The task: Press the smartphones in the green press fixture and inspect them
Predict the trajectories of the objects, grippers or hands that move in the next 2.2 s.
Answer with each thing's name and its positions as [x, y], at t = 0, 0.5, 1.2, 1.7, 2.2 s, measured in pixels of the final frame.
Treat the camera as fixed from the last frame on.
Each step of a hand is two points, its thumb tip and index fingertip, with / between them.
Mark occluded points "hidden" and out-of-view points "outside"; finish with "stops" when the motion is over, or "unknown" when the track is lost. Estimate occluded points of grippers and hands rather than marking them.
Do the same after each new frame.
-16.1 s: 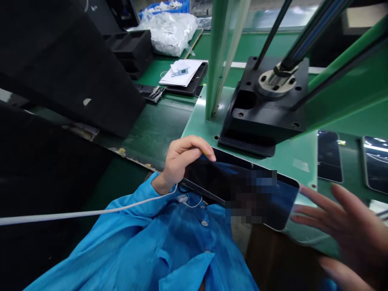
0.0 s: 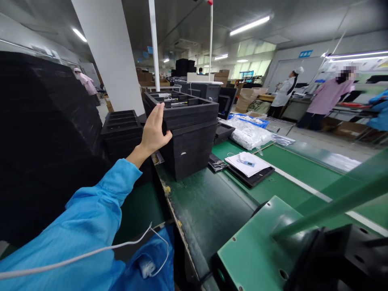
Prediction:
left hand: [166, 131]/[164, 103] [166, 133]/[161, 106] [211, 228]/[218, 228] [216, 234]/[215, 226] [217, 234]/[215, 228]

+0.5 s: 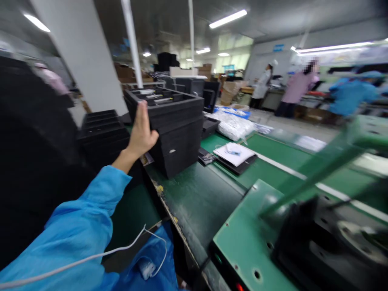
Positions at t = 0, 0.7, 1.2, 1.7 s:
left hand: [150, 131]/[140, 102] [204, 217]/[210, 216] [209, 221]/[208, 215] [210, 221]/[208, 217]

